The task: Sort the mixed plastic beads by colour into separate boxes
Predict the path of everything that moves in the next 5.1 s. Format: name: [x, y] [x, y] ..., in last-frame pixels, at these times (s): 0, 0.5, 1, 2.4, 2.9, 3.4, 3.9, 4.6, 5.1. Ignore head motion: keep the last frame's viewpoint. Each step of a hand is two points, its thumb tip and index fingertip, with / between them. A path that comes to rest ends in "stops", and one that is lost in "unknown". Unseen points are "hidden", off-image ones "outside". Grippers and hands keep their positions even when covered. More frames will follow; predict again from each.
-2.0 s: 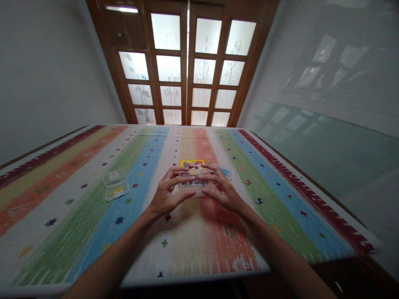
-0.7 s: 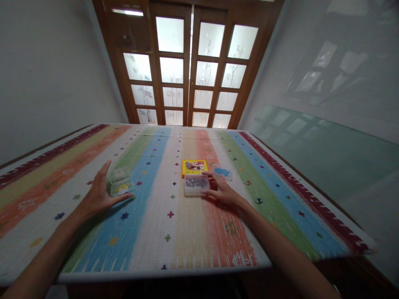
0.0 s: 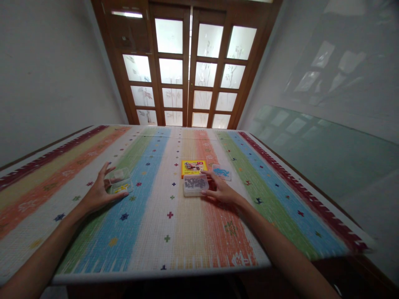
small clear lidded box: [120, 183] [139, 176] [193, 175] [197, 175] [197, 175] [197, 175] [197, 177] stops
bunch of yellow beads: [122, 189] [142, 180] [194, 176] hidden hidden hidden hidden hidden hidden
left hand: [127, 188]/[110, 161] [145, 183]/[137, 164] [196, 184]/[193, 168] [193, 183]/[198, 174] [193, 183]/[198, 173] [193, 183]/[198, 174] [191, 183]/[196, 172] [191, 185]/[193, 174] [190, 188]/[192, 171]
right hand: [203, 194]/[200, 174] [207, 183]/[209, 166] [203, 188]/[203, 163] [206, 181]/[201, 174] [206, 181]/[199, 174] [205, 182]/[199, 174] [203, 183]/[199, 173] [203, 185]/[200, 172] [223, 175]/[224, 161]

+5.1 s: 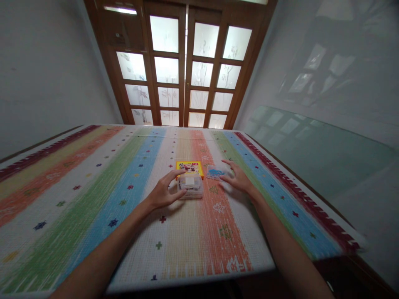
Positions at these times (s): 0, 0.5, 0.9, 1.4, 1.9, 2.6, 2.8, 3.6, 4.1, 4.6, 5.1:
clear box of dark beads: [190, 192] [190, 192] [190, 192] [190, 193] [191, 187] [192, 189] [192, 189] [192, 190] [192, 189] [191, 168] [189, 164]
small clear lidded box: [190, 181] [190, 181] [190, 182] [190, 182] [190, 177] [191, 180] [191, 180] [191, 180] [192, 179] [191, 158] [189, 156]
clear box of blue beads: [216, 173] [216, 174] [220, 185] [217, 189] [200, 194] [193, 196] [192, 196] [192, 198] [192, 197] [191, 173] [189, 169]
left hand: [184, 191]/[186, 173] [185, 198]/[185, 172] [186, 201]/[186, 170] [186, 200]/[184, 170] [187, 197]/[184, 168] [188, 201]/[188, 170] [188, 202]/[187, 169] [186, 204]/[185, 170] [184, 202]/[184, 169] [183, 179]/[181, 153] [183, 174]/[181, 152]
right hand: [219, 176]/[219, 162] [218, 177]/[215, 174] [222, 190]/[219, 178] [225, 200]/[221, 175] [207, 204]/[205, 175] [199, 199]/[200, 171] [199, 199]/[200, 171] [200, 200]/[205, 167] [200, 202]/[203, 168] [198, 178]/[200, 150] [195, 174]/[197, 148]

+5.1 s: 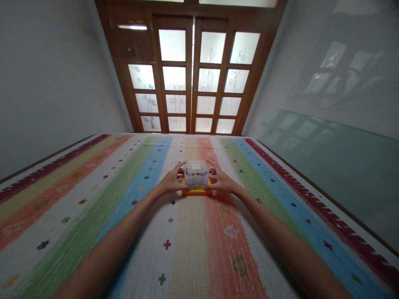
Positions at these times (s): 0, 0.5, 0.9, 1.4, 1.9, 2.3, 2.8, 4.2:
clear box of dark beads: [196, 178] [197, 178] [197, 179] [207, 175] [241, 170] [247, 170] stops
small clear lidded box: [196, 169] [197, 168] [197, 169] [208, 166] [243, 162] [249, 162] stops
clear box of blue beads: [196, 184] [197, 184] [197, 185] [206, 181] [240, 176] [246, 176] stops
flat yellow box: [196, 188] [196, 188] [197, 190] [206, 186] [238, 181] [244, 180] stops
left hand: [190, 189]/[188, 163] [190, 189]/[188, 165] [187, 190]/[182, 166] [176, 200]/[165, 210] [176, 200]/[167, 210] [176, 200]/[166, 210] [174, 186]/[174, 183] [186, 212]/[190, 195]
right hand: [203, 189]/[205, 159] [204, 190]/[205, 161] [203, 196]/[202, 165] [211, 194]/[214, 169] [238, 189]/[248, 172] [243, 189]/[258, 173] [269, 176]/[271, 164] [202, 214]/[201, 195]

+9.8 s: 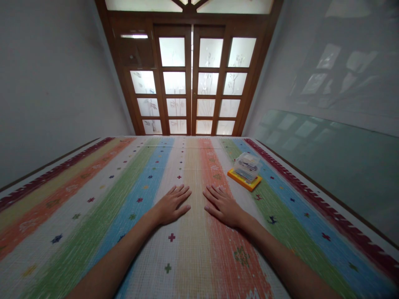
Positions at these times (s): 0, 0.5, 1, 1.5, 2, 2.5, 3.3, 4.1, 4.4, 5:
small clear lidded box: [249, 160] [249, 160] [249, 160] [249, 160] [248, 161] [214, 176] [186, 197] [187, 196] [158, 183] [148, 176]
bunch of yellow beads: hidden hidden hidden hidden hidden hidden hidden [188, 192] [160, 183] [149, 177]
left hand: [190, 207]/[193, 192] [190, 208]/[192, 192] [190, 207]/[192, 192] [190, 208]/[193, 192] [190, 207]/[192, 192] [190, 204]/[189, 184] [192, 202]/[191, 190] [185, 206]/[184, 183] [157, 189]/[156, 175] [140, 184]/[147, 178]
right hand: [205, 208]/[203, 193] [205, 208]/[202, 193] [206, 208]/[203, 193] [241, 165]/[239, 157] [246, 161]/[245, 158] [216, 180]/[215, 178] [194, 200]/[191, 200] [188, 172]/[189, 181] [197, 181]/[198, 187] [209, 190]/[208, 196]

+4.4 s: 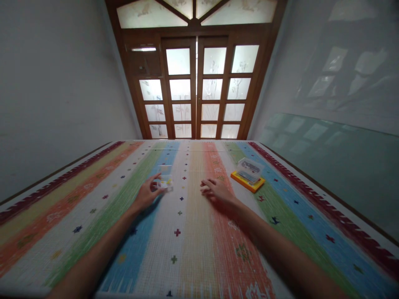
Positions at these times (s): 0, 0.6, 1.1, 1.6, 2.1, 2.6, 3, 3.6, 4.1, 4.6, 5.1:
clear box of dark beads: [251, 167] [251, 167] [251, 167] [251, 167] [247, 166] [204, 204] [196, 206] [194, 203] [193, 205] [194, 205] [196, 209]
small clear lidded box: [165, 182] [156, 176] [129, 182] [115, 186] stops
bunch of yellow beads: [167, 183] [157, 177] [152, 180] stops
left hand: [164, 188]/[163, 176] [148, 184]/[154, 178] [131, 186]/[127, 177] [123, 189]/[111, 186] [155, 183]/[152, 176] [156, 180]/[158, 177] [178, 215]/[179, 189] [196, 212]/[194, 192] [195, 212]/[195, 192] [193, 213]/[195, 193] [196, 221]/[196, 191]
right hand: [201, 181]/[202, 187] [213, 190]/[212, 196] [212, 192]/[212, 197] [236, 174]/[234, 173] [246, 168]/[248, 163] [209, 209]/[204, 201] [200, 212]/[195, 203] [202, 208]/[201, 208] [202, 208]/[195, 204] [199, 208]/[196, 205] [203, 198]/[197, 192]

